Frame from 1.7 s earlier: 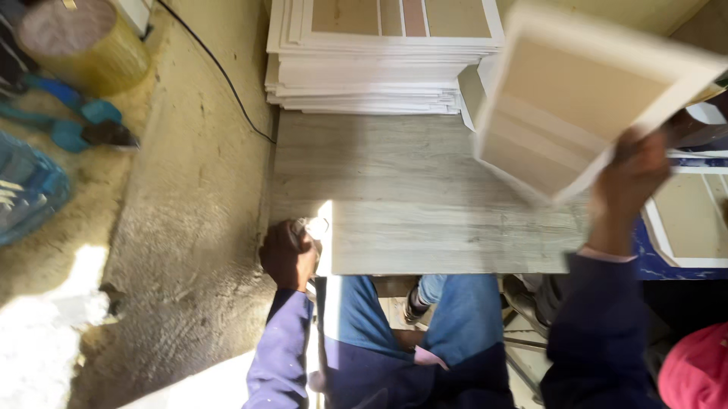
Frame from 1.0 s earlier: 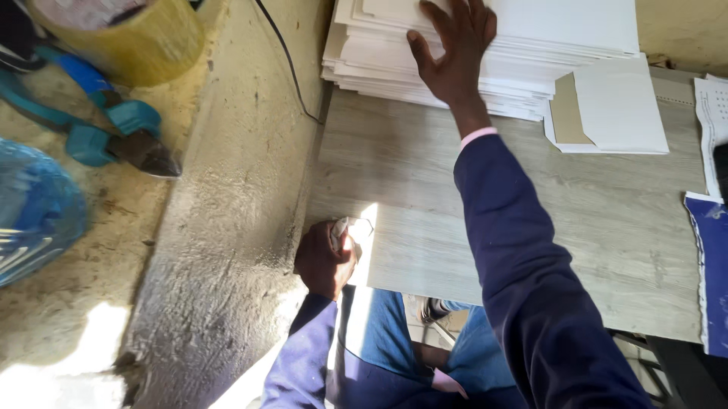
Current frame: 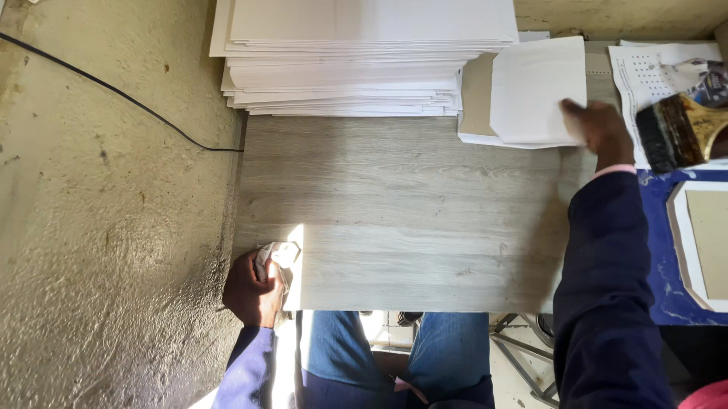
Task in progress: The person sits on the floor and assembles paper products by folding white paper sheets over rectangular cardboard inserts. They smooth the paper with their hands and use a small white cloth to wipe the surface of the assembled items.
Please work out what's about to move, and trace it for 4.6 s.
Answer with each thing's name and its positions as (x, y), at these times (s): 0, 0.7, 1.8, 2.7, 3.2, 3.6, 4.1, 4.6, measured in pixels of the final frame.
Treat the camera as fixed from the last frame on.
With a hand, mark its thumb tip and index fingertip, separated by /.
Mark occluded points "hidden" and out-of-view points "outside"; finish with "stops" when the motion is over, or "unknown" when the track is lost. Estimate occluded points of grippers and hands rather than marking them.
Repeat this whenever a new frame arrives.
white cut-corner sheet with cardboard panels: (523, 93) (523, 333) (450, 355) (402, 285) (391, 267) (388, 268) (389, 267) (388, 275)
small white cloth: (276, 257) (378, 153) stops
left hand: (266, 264)/(260, 256) (422, 313)/(421, 313) (340, 319)/(340, 299) (313, 236)/(311, 206) (315, 218)/(310, 203) (377, 229)/(376, 209) (387, 232)/(389, 210) (365, 231)/(355, 206)
right hand: (562, 110)/(569, 125) (590, 359)/(567, 349) (554, 325)/(498, 294) (491, 242)/(486, 227) (409, 229)/(430, 199) (384, 232)/(397, 203) (392, 231)/(393, 221) (389, 228)/(402, 216)

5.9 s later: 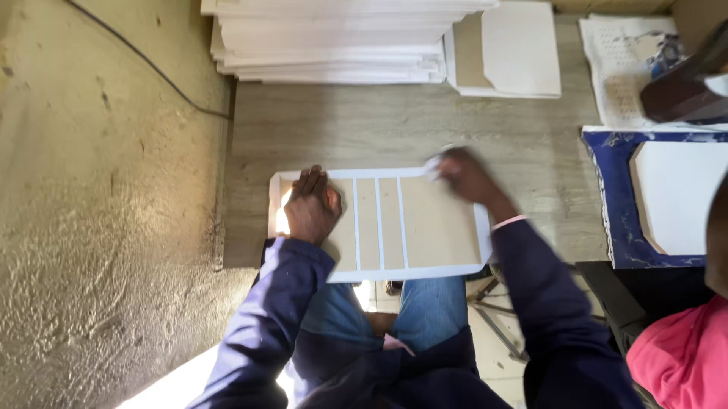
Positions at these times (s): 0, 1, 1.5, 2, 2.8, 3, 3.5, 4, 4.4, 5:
white cut-corner sheet with cardboard panels: (380, 224) (386, 226) (379, 288) (418, 241) (380, 209) (378, 214) stops
small white cloth: (433, 166) (328, 138) (360, 105) stops
left hand: (330, 190)/(326, 176) (392, 270)/(383, 285) (323, 260)/(313, 250) (374, 297)/(364, 272) (356, 172)/(340, 160) (361, 179)/(358, 173) (371, 187)/(376, 171) (375, 189)/(377, 173) (342, 186)/(330, 159) (330, 189)/(322, 169)
right hand: (442, 176)/(437, 173) (331, 156)/(326, 147) (376, 213)/(372, 171) (431, 162)/(434, 152) (379, 184)/(395, 156) (374, 185)/(388, 163) (379, 187)/(388, 176) (387, 189)/(401, 168) (390, 187)/(417, 174) (389, 150)/(399, 135)

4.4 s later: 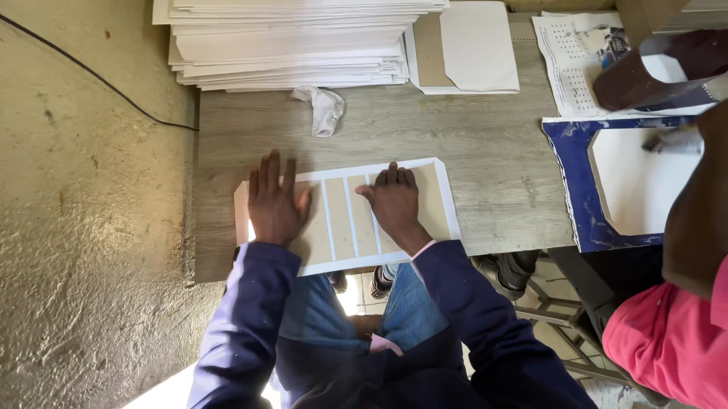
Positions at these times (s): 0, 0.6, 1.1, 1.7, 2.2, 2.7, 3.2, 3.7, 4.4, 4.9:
white cut-corner sheet with cardboard panels: (348, 219) (349, 218) (351, 220) (344, 219) (353, 266) (384, 248) (369, 245) (369, 248) (370, 248) (369, 256)
small white cloth: (322, 109) (322, 109) (440, 131) (277, 130) (318, 105) stops
left hand: (310, 189)/(296, 163) (299, 193)/(289, 174) (290, 195)/(289, 182) (328, 262)/(313, 282) (266, 221)/(256, 204) (313, 159)/(312, 155) (309, 145)/(309, 140) (302, 156)/(306, 150) (305, 158)/(312, 157) (324, 191)/(324, 183)
right hand: (359, 188)/(386, 174) (356, 151)/(365, 137) (428, 155)/(435, 148) (270, 161)/(267, 145) (393, 196)/(385, 192) (407, 139)/(406, 130) (412, 136)/(411, 135) (406, 140)/(408, 142) (402, 145)/(396, 145) (332, 181)/(337, 167)

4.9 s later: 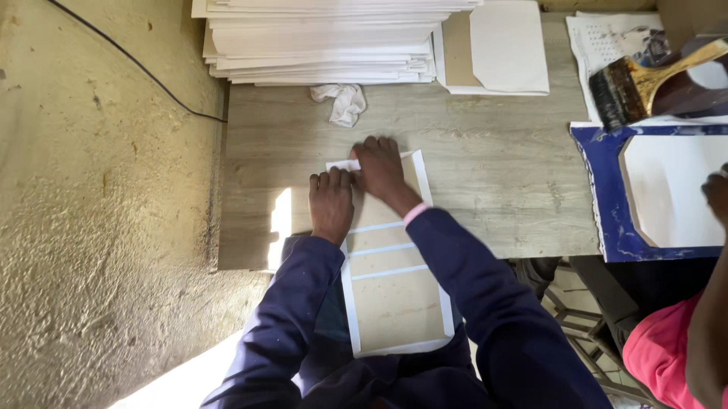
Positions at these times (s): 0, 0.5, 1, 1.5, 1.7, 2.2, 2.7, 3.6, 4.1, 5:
white cut-corner sheet with cardboard panels: (387, 252) (391, 248) (393, 248) (392, 248) (395, 249) (396, 247) (399, 237) (370, 267) (372, 270) (377, 265)
small white cloth: (342, 102) (342, 102) (342, 102) (398, 129) (343, 156) (387, 98) stops
left hand: (345, 185)/(345, 178) (344, 178)/(349, 171) (348, 178)/(350, 165) (347, 180)/(350, 171) (347, 186)/(351, 183) (298, 210)/(308, 215) (268, 181)/(303, 158) (309, 184)/(305, 175) (306, 193)/(304, 186) (322, 171)/(326, 168)
right hand: (353, 176)/(359, 163) (375, 174)/(404, 144) (364, 123)/(359, 107) (397, 161)/(401, 154) (350, 176)/(355, 168) (362, 344)/(360, 331) (483, 139)/(494, 134) (415, 166)/(414, 160) (415, 166)/(409, 170) (398, 175)/(402, 162)

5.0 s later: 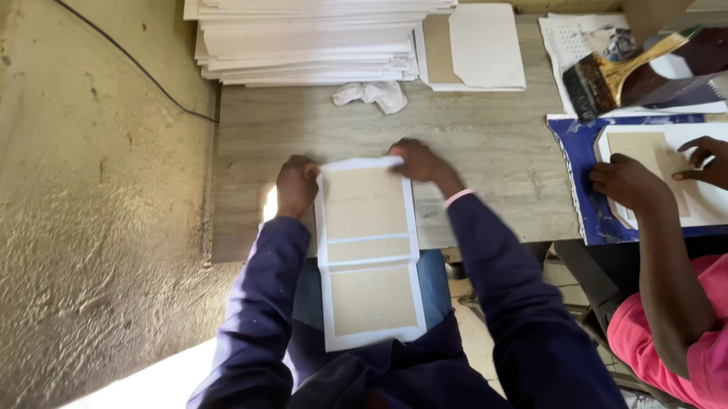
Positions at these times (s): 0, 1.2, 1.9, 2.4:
small white cloth: (373, 95) (373, 95) (327, 147) (356, 152)
left hand: (313, 166)/(317, 163) (339, 186)/(342, 162) (339, 188)/(341, 177) (339, 192)/(340, 185)
right hand: (386, 168)/(389, 156) (373, 146)/(384, 138) (347, 180)/(349, 175) (381, 174)/(385, 171)

